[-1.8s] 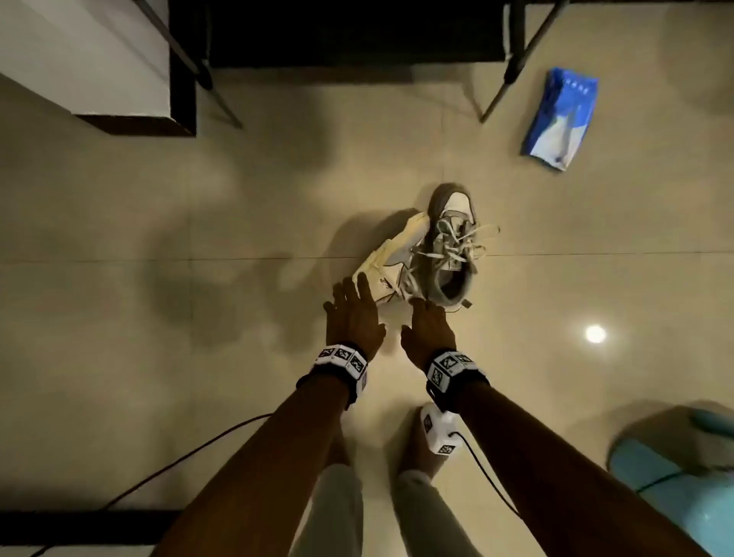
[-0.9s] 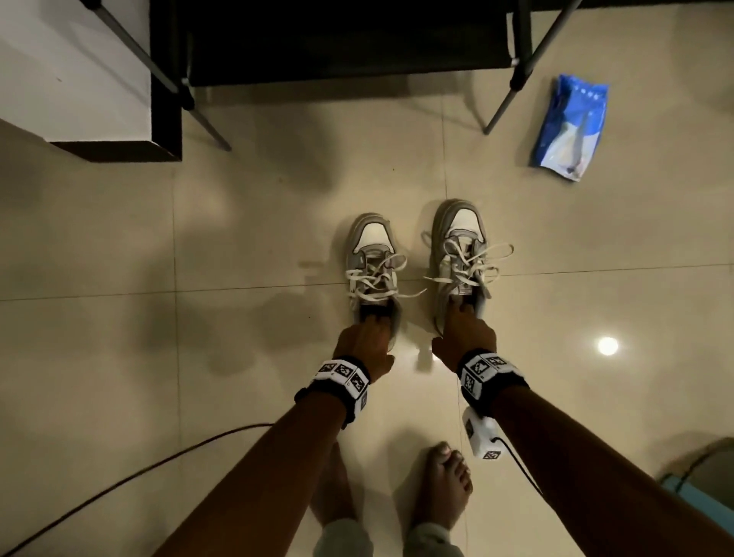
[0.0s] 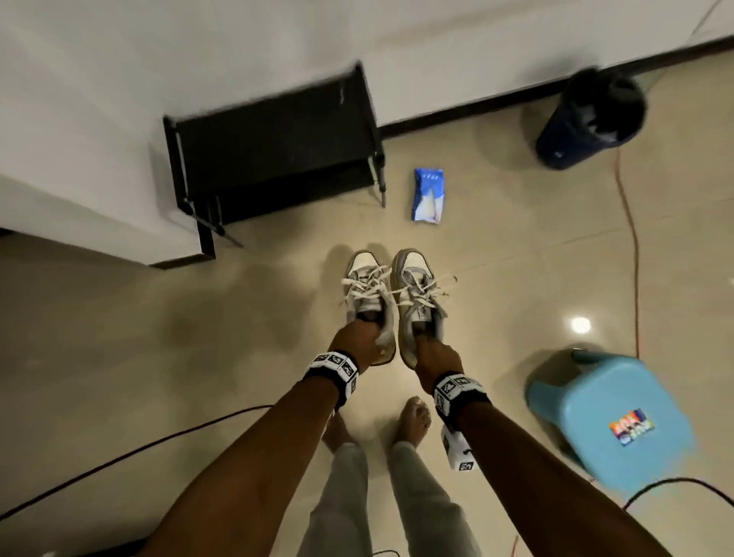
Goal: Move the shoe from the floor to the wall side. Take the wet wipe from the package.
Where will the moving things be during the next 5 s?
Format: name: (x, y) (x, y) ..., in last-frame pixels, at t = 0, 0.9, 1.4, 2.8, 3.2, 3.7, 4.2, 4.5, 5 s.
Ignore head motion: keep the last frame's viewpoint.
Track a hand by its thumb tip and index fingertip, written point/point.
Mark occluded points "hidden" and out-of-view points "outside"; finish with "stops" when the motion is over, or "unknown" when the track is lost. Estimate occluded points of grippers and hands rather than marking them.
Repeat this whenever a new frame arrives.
grey and white sneaker: (369, 301) (647, 45) outside (481, 188) (482, 191) (478, 185) stops
grey and white sneaker: (417, 304) outside (707, 9) (511, 181) stops
left hand: (380, 346)/(376, 339) (667, 121)/(642, 121) (694, 44)/(666, 52) (507, 212)/(499, 213) (506, 215)/(499, 215) (466, 221)/(459, 216) (427, 205)/(424, 198) (429, 212)/(420, 200) (440, 208)/(426, 203)
right hand: (420, 360)/(419, 344) outside outside/(716, 65) (521, 217)/(520, 207) (523, 215)/(521, 205) (501, 221)/(496, 215) (440, 198)/(433, 194) (437, 201)/(435, 201) (440, 187)/(439, 187)

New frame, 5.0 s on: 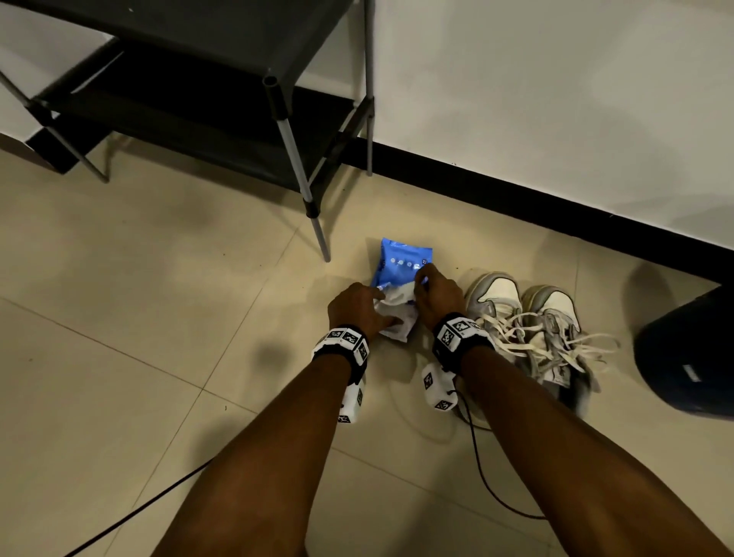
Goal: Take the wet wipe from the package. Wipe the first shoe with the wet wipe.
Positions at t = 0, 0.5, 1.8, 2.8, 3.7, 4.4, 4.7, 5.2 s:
grey and white sneaker: (556, 349) (556, 349) (556, 349) (556, 349) (555, 364) outside (584, 545) (558, 530)
white wet wipe: (397, 299) (393, 294) outside outside (676, 522) outside outside outside
left hand: (400, 319)/(384, 296) (388, 296)/(381, 290) outside/(665, 555) outside/(673, 553) (537, 466)/(563, 412) outside outside outside/(621, 552)
right hand: (419, 283)/(419, 283) (403, 299)/(398, 288) outside outside/(701, 554) (664, 530)/(663, 511) outside outside outside

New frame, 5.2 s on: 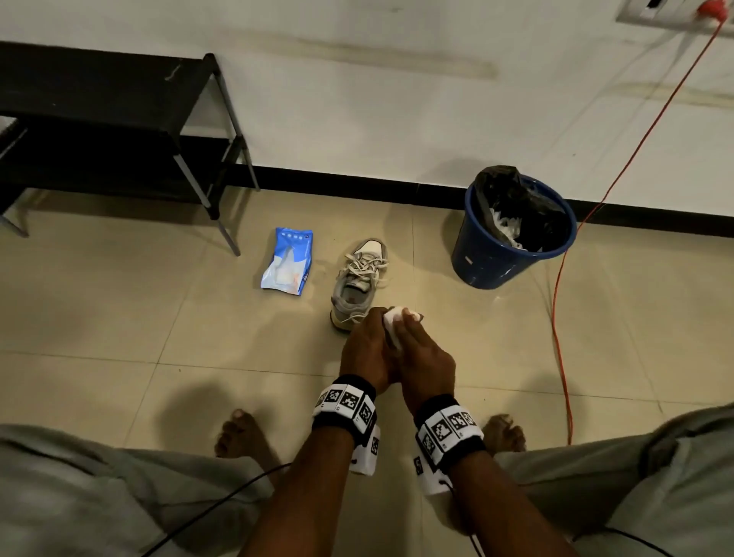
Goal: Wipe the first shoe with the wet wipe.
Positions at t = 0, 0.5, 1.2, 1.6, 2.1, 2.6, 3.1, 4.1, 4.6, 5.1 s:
grey and white sneaker: (390, 345) (395, 336) (401, 313) (400, 312) (397, 314) (393, 342) (396, 346) (381, 348) stops
white wet wipe: (396, 320) (402, 314) (401, 323) (407, 327) (411, 319) (392, 315) (417, 314) (382, 334) (402, 345) (399, 345)
left hand: (410, 350)/(392, 320) (413, 345)/(396, 321) (413, 349)/(395, 302) (414, 343)/(392, 294) (409, 343)/(388, 297) (406, 366)/(395, 314) (395, 387)/(389, 318) (377, 389)/(371, 323) (379, 385)/(371, 311) (375, 382)/(368, 313)
right hand: (386, 355)/(391, 326) (398, 356)/(398, 328) (419, 356)/(404, 334) (429, 363)/(406, 339) (427, 356)/(407, 331) (395, 358)/(395, 323) (427, 311)/(420, 298) (380, 359)/(381, 351) (402, 352)/(401, 347) (405, 353)/(401, 344)

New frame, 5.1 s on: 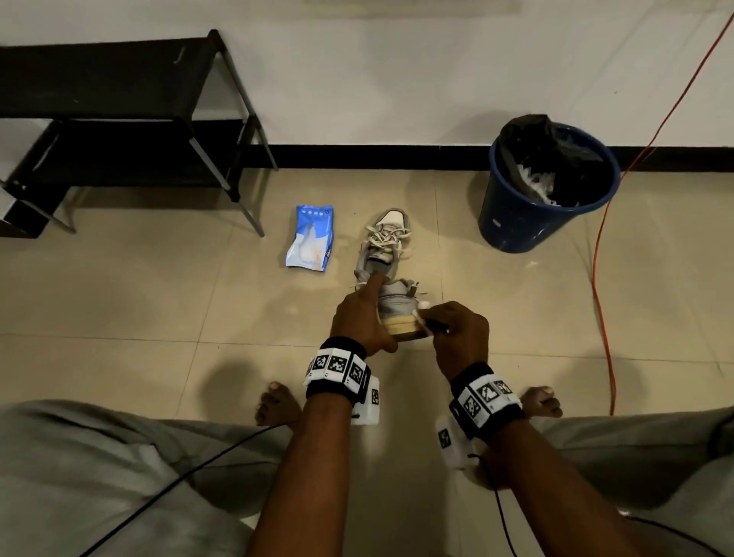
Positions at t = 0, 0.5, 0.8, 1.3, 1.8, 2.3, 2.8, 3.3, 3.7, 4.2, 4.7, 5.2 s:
grey and white sneaker: (399, 310) (404, 297) (405, 292) (401, 299) (389, 299) (385, 296) (384, 302) (385, 307) (382, 311) (378, 309) (414, 318) (419, 323)
white wet wipe: (422, 312) (418, 304) (407, 310) (418, 309) (377, 323) (368, 302) (376, 306) (385, 322) (370, 332) (368, 328) (405, 321) (409, 312)
left hand: (399, 350)/(389, 282) (409, 339)/(398, 274) (402, 340)/(392, 273) (414, 338)/(380, 279) (380, 347)/(359, 300) (371, 350)/(353, 306) (364, 352)/(353, 297) (379, 355)/(354, 307) (363, 363)/(344, 314) (359, 369)/(341, 323) (396, 371)/(380, 329) (401, 376)/(387, 336)
right hand: (428, 320)/(423, 311) (436, 321)/(418, 312) (423, 330)/(410, 318) (428, 319)/(419, 303) (392, 339)/(377, 328) (377, 313)/(370, 306) (390, 321)/(379, 309) (392, 328)/(386, 315) (378, 349)/(368, 339) (381, 343)/(371, 332) (414, 333)/(410, 327) (412, 327)/(407, 324)

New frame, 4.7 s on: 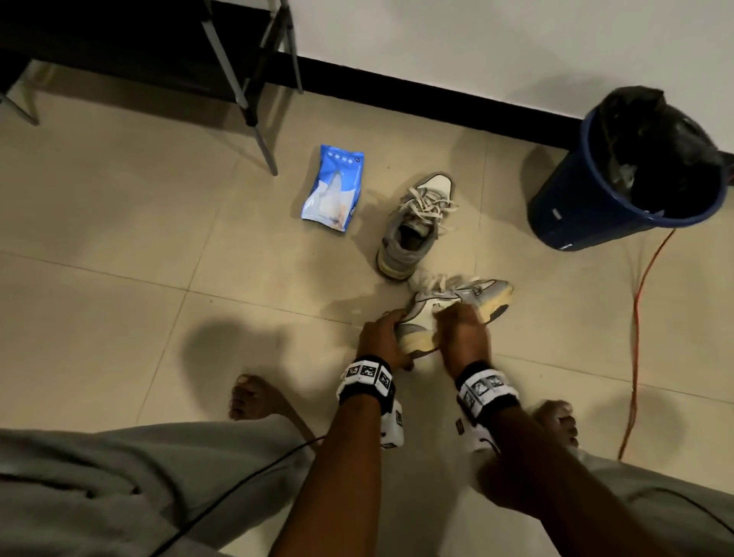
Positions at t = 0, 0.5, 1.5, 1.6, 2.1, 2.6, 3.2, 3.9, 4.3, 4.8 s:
grey and white sneaker: (447, 310) (451, 317) (455, 311) (455, 310) (462, 305) (464, 310) (459, 312) stops
white wet wipe: (438, 312) (443, 302) (430, 356) (446, 342) (445, 333) (443, 307) (448, 314) (447, 330) (473, 318) (473, 321)
left hand: (417, 366)/(404, 314) (422, 373)/(410, 324) (419, 363)/(406, 314) (418, 363)/(408, 312) (444, 340)/(424, 304) (449, 355)/(421, 311) (451, 354)/(422, 311) (451, 354)/(423, 311) (449, 349)/(421, 306) (432, 352)/(418, 301)
right hand: (446, 329)/(442, 320) (444, 321)/(438, 316) (452, 357)/(440, 347) (457, 355)/(448, 346) (457, 353)/(448, 343) (457, 328)/(447, 325) (457, 319)/(457, 321) (459, 353)/(452, 339) (478, 346)/(472, 332) (484, 348)/(475, 332)

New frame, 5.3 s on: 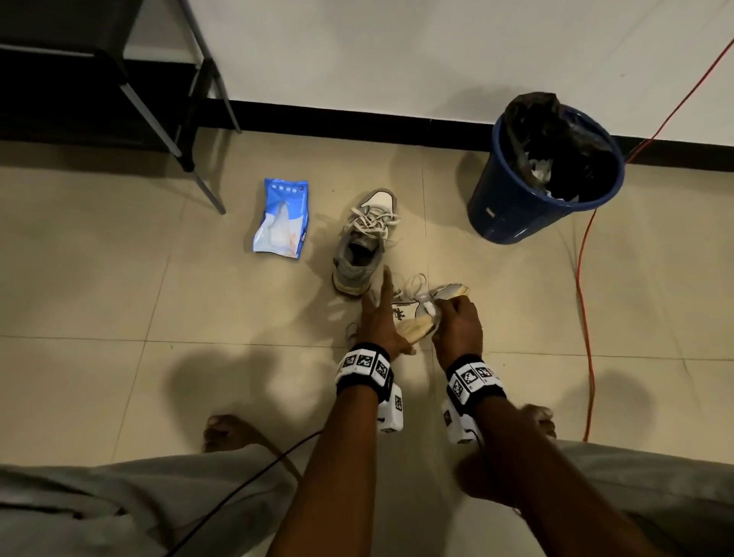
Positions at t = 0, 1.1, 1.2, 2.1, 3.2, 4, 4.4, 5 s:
grey and white sneaker: (413, 317) (413, 330) (415, 329) (413, 319) (418, 326) (424, 334) (417, 344) (417, 337)
white wet wipe: (430, 308) (419, 308) (447, 298) (422, 338) hidden (467, 326) (439, 348) (462, 314)
left hand: (416, 345)/(383, 274) (416, 353)/(396, 305) (414, 355)/(397, 303) (420, 351)/(391, 298) (400, 348)/(392, 300) (438, 366)/(426, 312) (443, 379)/(436, 329) (443, 374)/(425, 317)
right hand: (442, 328)/(438, 308) (429, 322)/(423, 320) (458, 306)/(454, 301) (439, 359)/(427, 349) (423, 370)/(405, 363) (475, 339)/(470, 332) (446, 356)/(440, 344) (468, 342)/(460, 330)

